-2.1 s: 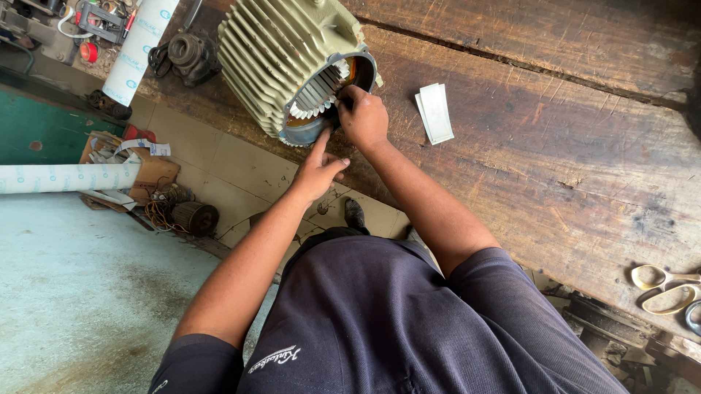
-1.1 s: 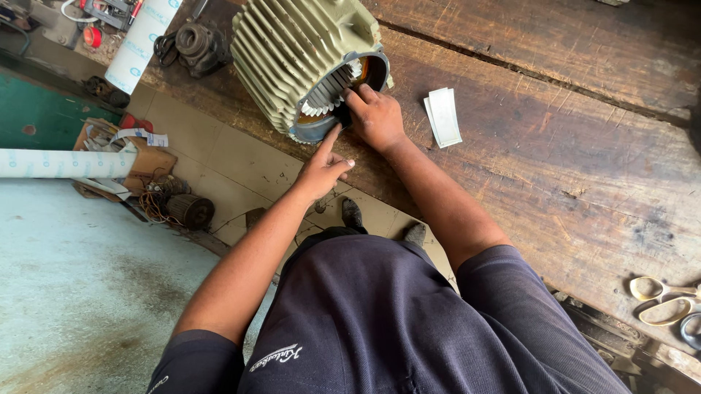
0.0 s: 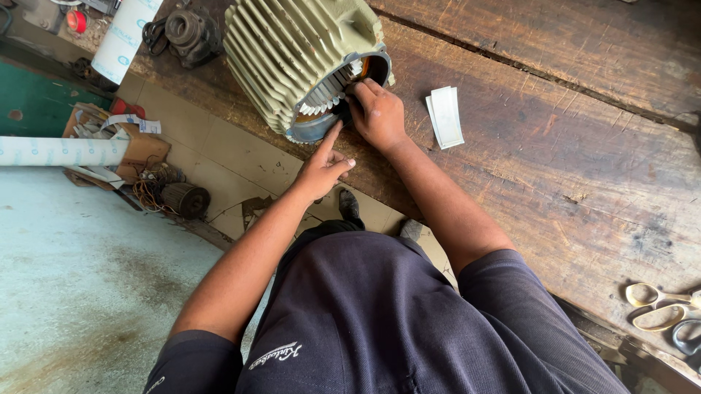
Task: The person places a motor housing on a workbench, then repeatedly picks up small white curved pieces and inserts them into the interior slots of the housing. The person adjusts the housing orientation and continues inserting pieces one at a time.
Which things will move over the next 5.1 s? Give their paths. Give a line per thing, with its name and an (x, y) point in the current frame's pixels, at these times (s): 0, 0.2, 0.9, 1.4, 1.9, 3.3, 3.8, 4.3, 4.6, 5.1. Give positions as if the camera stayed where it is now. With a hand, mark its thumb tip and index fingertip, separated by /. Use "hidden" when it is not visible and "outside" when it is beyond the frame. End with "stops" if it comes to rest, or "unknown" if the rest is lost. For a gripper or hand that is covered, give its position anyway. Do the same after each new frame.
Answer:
green finned motor housing: (307, 63) (307, 63) (307, 63) (307, 63) (306, 54) (289, 43) (263, 51) (290, 66) stops
left hand: (354, 163)/(340, 121) (354, 164)/(340, 122) (355, 162)/(338, 122) (353, 162)/(336, 122) (308, 150)/(250, 102) (324, 134)/(270, 120) (383, 157)/(351, 93) (317, 116)/(324, 115) (314, 104)/(324, 110) (316, 103)/(324, 110)
right hand: (349, 99)/(353, 91) (347, 104)/(352, 91) (339, 101)/(351, 86) (342, 102)/(351, 86) (332, 149)/(343, 125) (382, 97)/(372, 87) (354, 110)/(371, 55) (341, 154)/(347, 149) stops

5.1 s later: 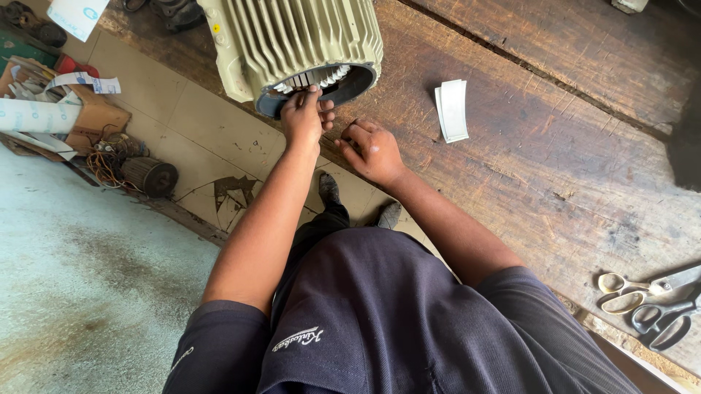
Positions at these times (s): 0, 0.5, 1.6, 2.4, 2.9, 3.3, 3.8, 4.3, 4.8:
green finned motor housing: (298, 46) (294, 46) (295, 28) (289, 32) (300, 48) (299, 43) (299, 43) (299, 43) (313, 43)
white curved insulation strip: (453, 111) (453, 111) (453, 111) (453, 111) (453, 111) (450, 105) (454, 108) (400, 158) (386, 168)
left hand: (316, 83)/(323, 92) (316, 82)/(317, 95) (257, 115)/(274, 118) (224, 2)/(242, 1) (245, 129)/(264, 121) (352, 174)/(357, 175) (419, 122)/(418, 117) (389, 154)/(391, 153) (379, 158)/(363, 112)
right hand: (340, 144)/(346, 139) (343, 145)/(350, 138) outside (362, 101)/(370, 84) (333, 195)/(332, 139) (441, 106)/(465, 75) (461, 87)/(468, 75) (406, 170)/(405, 153) (379, 182)/(380, 151)

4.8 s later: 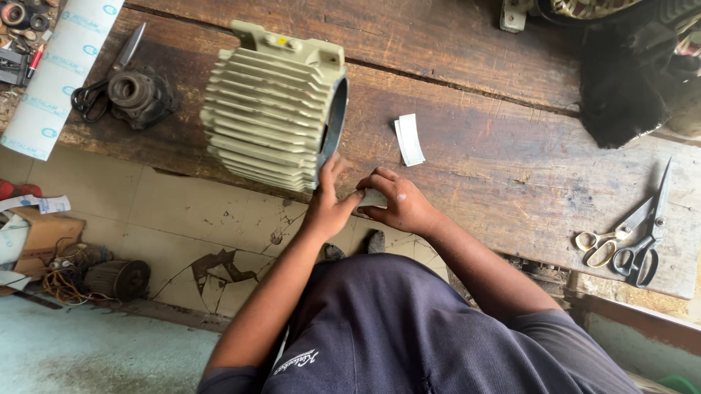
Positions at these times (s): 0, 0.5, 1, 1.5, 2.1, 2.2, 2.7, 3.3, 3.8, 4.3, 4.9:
green finned motor housing: (276, 109) (280, 109) (259, 119) stops
white curved insulation strip: (372, 198) (357, 204) (317, 221) (318, 233) (327, 223) (327, 222) (327, 219) (315, 216) (319, 217) (320, 219) (325, 219)
left hand: (360, 193)/(334, 157) (366, 194)/(333, 150) (301, 203)/(303, 194) (317, 223)/(319, 218) (325, 214)/(324, 211) (325, 214)/(324, 209) (327, 214)/(326, 206) (320, 211)/(319, 206) (319, 208)/(319, 202) (323, 209)/(321, 203) (326, 208)/(326, 202)
right hand: (368, 213)/(361, 186) (353, 214)/(352, 188) (319, 232)/(319, 208) (323, 247)/(319, 228) (329, 237)/(323, 208) (328, 236)/(322, 207) (330, 230)/(325, 204) (326, 224)/(317, 201) (325, 226)/(321, 200) (323, 230)/(319, 203) (329, 227)/(325, 205)

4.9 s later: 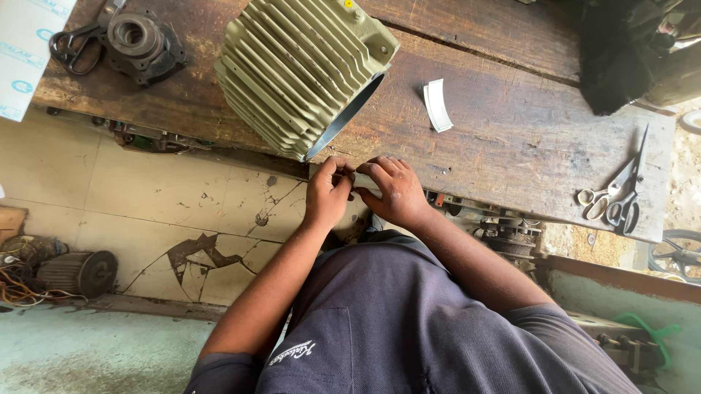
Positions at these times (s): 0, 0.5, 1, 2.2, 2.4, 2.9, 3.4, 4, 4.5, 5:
white curved insulation strip: (365, 183) (366, 173) (383, 166) (403, 128) (397, 138) (383, 158) (389, 153) (386, 159) (385, 164) (386, 172)
left hand: (351, 175)/(352, 169) (351, 172)/(353, 163) (369, 172)/(364, 160) (374, 169)/(374, 158) (380, 166)/(378, 158) (367, 157)/(367, 153) (366, 155)/(365, 152) (368, 158)/(367, 154) (367, 167)/(365, 160) (366, 176)/(365, 172)
right hand: (362, 193)/(360, 170) (369, 182)/(365, 160) (377, 175)/(378, 158) (397, 112)/(407, 100) (395, 121)/(404, 114) (393, 172)/(388, 139) (400, 161)/(394, 135) (393, 169)/(389, 142) (391, 175)/(388, 150) (396, 184)/(391, 162)

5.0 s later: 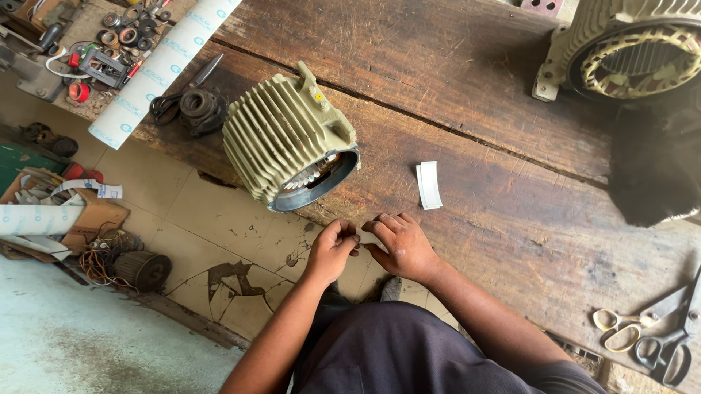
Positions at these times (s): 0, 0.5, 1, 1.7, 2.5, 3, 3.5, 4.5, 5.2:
white curved insulation strip: (369, 238) (361, 239) (340, 243) (334, 248) (331, 249) (331, 248) (336, 245) (372, 238) (367, 227)
left hand: (357, 237)/(356, 233) (351, 241)/(350, 236) (330, 239)/(331, 236) (325, 239)/(325, 236) (324, 241)/(325, 238) (324, 240)/(324, 236) (327, 240)/(327, 234) (357, 242)/(360, 229) (356, 230)/(353, 224)
right hand: (369, 250)/(365, 228) (362, 253)/(359, 230) (337, 257)/(336, 233) (323, 263)/(328, 237) (320, 263)/(326, 239) (323, 261)/(327, 238) (328, 259)/(331, 233) (363, 248)/(366, 229) (359, 236)/(361, 222)

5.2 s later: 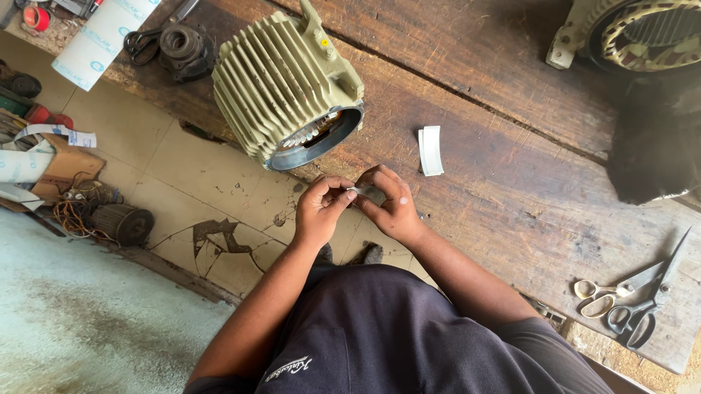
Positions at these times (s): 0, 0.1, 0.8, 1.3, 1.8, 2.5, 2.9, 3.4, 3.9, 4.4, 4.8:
white curved insulation strip: (365, 192) (362, 192) (341, 157) (337, 148) (339, 149) hidden hidden (336, 154) hidden hidden hidden
left hand: (353, 194)/(351, 187) (351, 194)/(348, 188) (309, 199)/(311, 183) (303, 205)/(303, 181) stops
right hand: (357, 200)/(360, 186) (354, 200)/(357, 187) (334, 153)/(339, 147) (332, 142)/(332, 126) (334, 139)/(334, 123) (332, 143)/(331, 127) (331, 145)/(333, 125) (329, 153)/(333, 130) (334, 151)/(338, 146) (334, 150)/(337, 137) (332, 150)/(336, 139)

